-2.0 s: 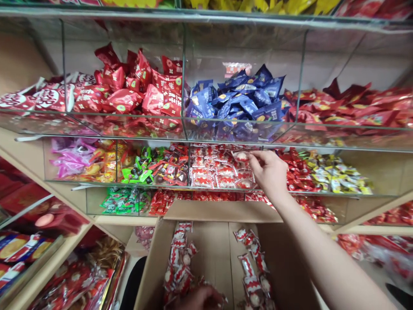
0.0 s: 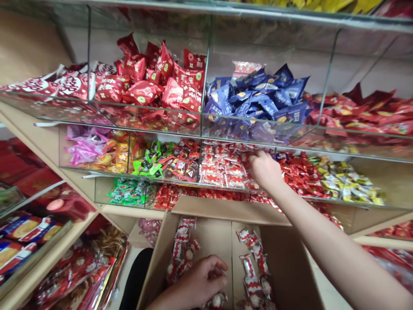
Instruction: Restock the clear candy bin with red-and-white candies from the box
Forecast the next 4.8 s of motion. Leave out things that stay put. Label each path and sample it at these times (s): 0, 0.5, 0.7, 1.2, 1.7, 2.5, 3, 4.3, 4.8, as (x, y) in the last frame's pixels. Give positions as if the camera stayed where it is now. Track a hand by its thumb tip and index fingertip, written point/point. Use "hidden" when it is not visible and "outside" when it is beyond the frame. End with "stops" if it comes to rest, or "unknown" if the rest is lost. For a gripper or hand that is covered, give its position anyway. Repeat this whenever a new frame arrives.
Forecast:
red-and-white wrapped candy: hidden hidden hidden (225, 256) (240, 248) (252, 223) (241, 232) (235, 195) (232, 205)
left hand: (227, 280)/(228, 274) (202, 303)/(211, 292) (201, 304)/(210, 283) (226, 263)/(227, 251) (235, 238)/(232, 249) (251, 221)/(249, 216) (237, 225)/(234, 225) (226, 196)/(221, 197) (231, 203)/(230, 200)
right hand: (252, 162)/(249, 162) (239, 289)/(231, 272) (237, 283)/(231, 272) (226, 258)/(225, 246) (249, 244)/(244, 246) (264, 229)/(264, 228) (255, 233)/(255, 236) (246, 200)/(247, 201) (240, 204)/(239, 204)

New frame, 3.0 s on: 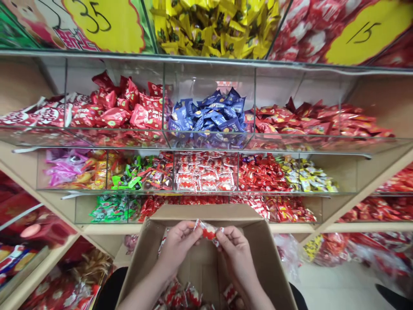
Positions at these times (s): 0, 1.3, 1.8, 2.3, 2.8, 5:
red-and-white wrapped candy: (208, 232) (207, 199) (204, 209) (199, 212) hidden hidden
left hand: (204, 226)/(204, 226) (198, 201)/(195, 203) (203, 207)/(204, 205) (189, 201)/(193, 215) (200, 215)/(200, 219) (197, 227)/(201, 227)
right hand: (219, 231)/(221, 234) (216, 203)/(217, 204) (211, 207)/(212, 207) (204, 215)/(200, 207) (209, 167)/(208, 166) (219, 281)/(214, 278)

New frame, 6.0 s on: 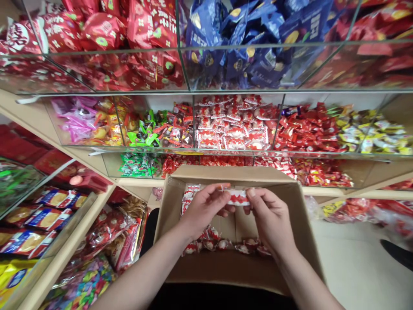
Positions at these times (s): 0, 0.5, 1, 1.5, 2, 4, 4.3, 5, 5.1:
red-and-white wrapped candy: (237, 198) (233, 198) (226, 205) (245, 111) hidden hidden hidden hidden hidden
red-and-white wrapped candy: hidden hidden hidden hidden hidden (214, 214) (215, 211) (219, 209) (220, 208)
left hand: (231, 196)/(231, 188) (231, 196)/(223, 176) (223, 192)/(219, 186) (224, 213)/(223, 213) (223, 223)/(222, 222) (217, 219)/(216, 219) (215, 210)/(214, 209) (217, 207)/(212, 202) (217, 208)/(213, 203)
right hand: (250, 195)/(246, 199) (245, 209)/(245, 195) (235, 219)/(231, 201) (252, 117)/(251, 117) (249, 111)/(250, 117) (214, 212)/(216, 216) (216, 208)/(219, 214) (226, 205)/(226, 209) (226, 205)/(226, 210)

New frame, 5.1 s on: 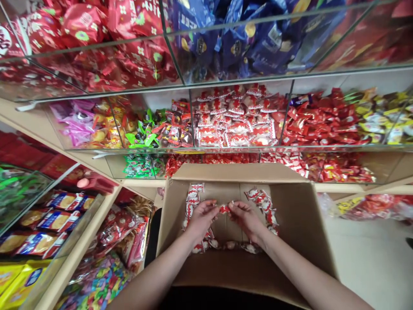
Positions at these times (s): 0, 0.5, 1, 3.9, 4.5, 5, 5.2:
red-and-white wrapped candy: (224, 209) (218, 215) (221, 215) hidden hidden hidden hidden
red-and-white wrapped candy: hidden hidden hidden hidden (223, 217) (234, 208) (240, 205)
left hand: (221, 209)/(216, 203) (216, 208)/(213, 208) (216, 210)/(222, 217) unknown
right hand: (230, 206)/(231, 210) (221, 220)/(220, 211) (240, 218)/(228, 214) (228, 231)/(225, 231) (225, 213)/(233, 214) (246, 198)/(243, 205) (253, 207)/(248, 206)

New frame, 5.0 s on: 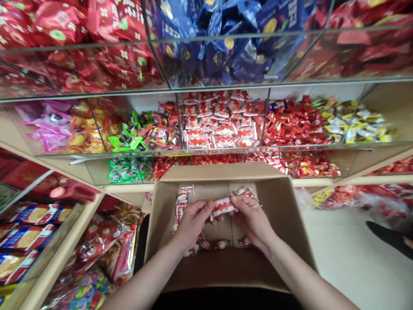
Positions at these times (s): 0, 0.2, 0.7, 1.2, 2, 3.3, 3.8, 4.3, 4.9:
red-and-white wrapped candy: (223, 207) (228, 203) (219, 206) (208, 194) (197, 156) (205, 114) hidden hidden hidden
left hand: (217, 202)/(221, 204) (216, 199)/(225, 200) (220, 210)/(215, 188) (207, 201)/(201, 204) (183, 195)/(188, 192) (192, 206)/(198, 207) (201, 215)/(205, 215) unknown
right hand: (233, 196)/(231, 203) (239, 204)/(236, 203) (232, 212)/(233, 200) (215, 216)/(217, 210) (201, 175)/(205, 171) (213, 121)/(216, 122) (203, 83)/(203, 79) (204, 83)/(206, 76) (215, 244)/(208, 237)

